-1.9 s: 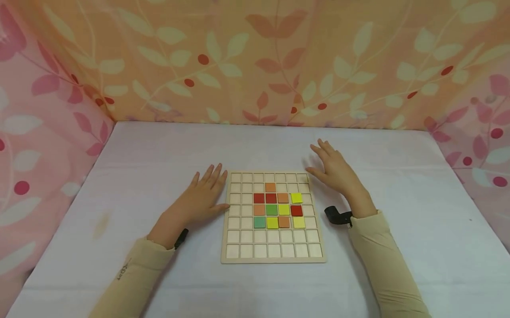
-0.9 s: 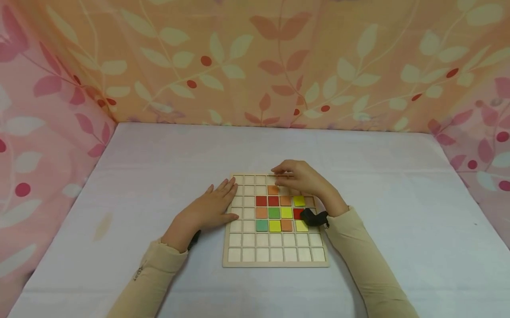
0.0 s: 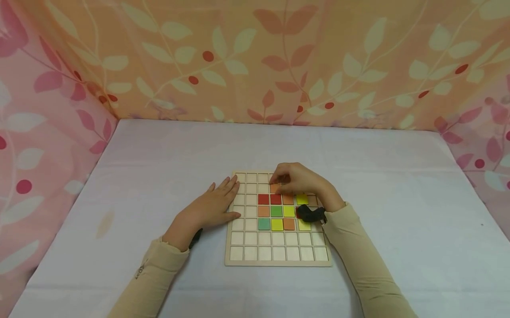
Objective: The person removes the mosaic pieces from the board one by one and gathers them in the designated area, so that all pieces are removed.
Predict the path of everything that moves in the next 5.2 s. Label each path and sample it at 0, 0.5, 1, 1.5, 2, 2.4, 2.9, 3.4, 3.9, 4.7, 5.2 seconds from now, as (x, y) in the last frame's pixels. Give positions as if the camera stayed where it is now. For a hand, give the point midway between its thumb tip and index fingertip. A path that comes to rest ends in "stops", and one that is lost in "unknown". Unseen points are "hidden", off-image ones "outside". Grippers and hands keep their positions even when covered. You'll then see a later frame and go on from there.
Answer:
orange square mosaic tile: (275, 189) (275, 188) (275, 189) (276, 188) (276, 188) (276, 187) (284, 186) (289, 184) (300, 186) (314, 185) (319, 183)
right hand: (273, 190) (275, 189) (276, 189) (275, 188) (275, 186) (277, 184) (284, 183) (289, 181) (301, 182) (315, 182) (321, 180)

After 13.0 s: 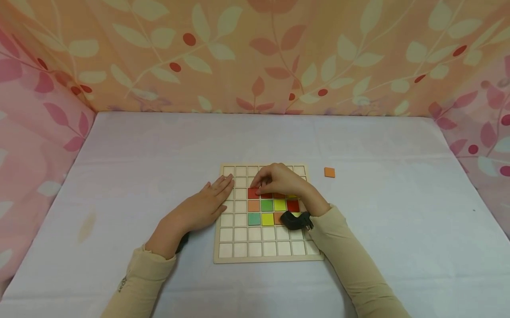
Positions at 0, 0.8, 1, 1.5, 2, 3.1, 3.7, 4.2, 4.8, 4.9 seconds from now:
red square mosaic tile: (253, 193) (253, 193) (253, 193) (254, 193) (255, 190) (267, 191) (271, 196) (273, 196) (293, 194) (294, 193)
right hand: (252, 191) (251, 190) (251, 191) (252, 191) (254, 188) (267, 188) (271, 192) (275, 193) (293, 192) (295, 191)

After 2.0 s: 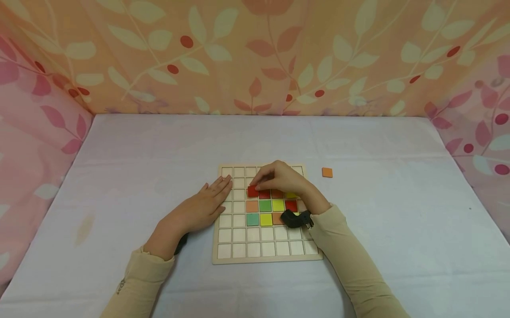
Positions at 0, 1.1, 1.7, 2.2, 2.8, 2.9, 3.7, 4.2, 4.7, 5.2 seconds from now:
red square mosaic tile: (253, 191) (265, 192) (269, 196) (271, 196) (291, 194) (292, 194) (305, 189) (311, 189) (313, 188) (317, 188)
right hand: (252, 188) (265, 189) (269, 193) (273, 193) (291, 192) (293, 191) (306, 186) (311, 185) (314, 184) (318, 184)

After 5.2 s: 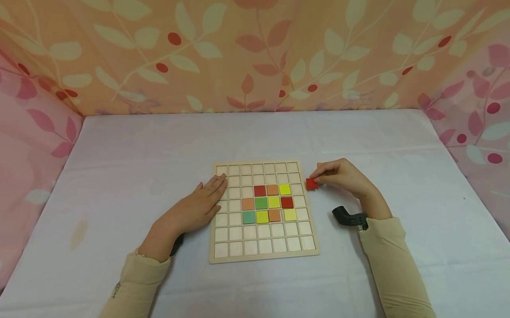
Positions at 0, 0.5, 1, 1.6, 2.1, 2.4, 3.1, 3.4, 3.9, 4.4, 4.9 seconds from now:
right hand: (313, 180) (313, 180) (314, 179) (315, 179) (316, 179) (315, 178) (311, 179) (310, 180) (304, 181) (291, 186) (277, 186)

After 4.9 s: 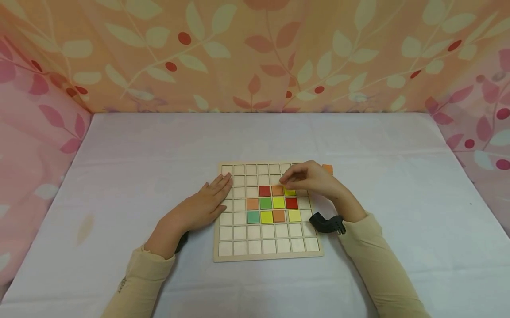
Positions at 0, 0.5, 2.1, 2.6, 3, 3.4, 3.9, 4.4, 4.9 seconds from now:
red square mosaic tile: (265, 191) (265, 191) (265, 191) (264, 191) (265, 190) (266, 189) (268, 186) (271, 187) (276, 188)
right hand: (282, 186) (274, 186) (265, 190) (266, 191) (266, 191) (267, 188) (270, 183) (272, 183) (277, 184)

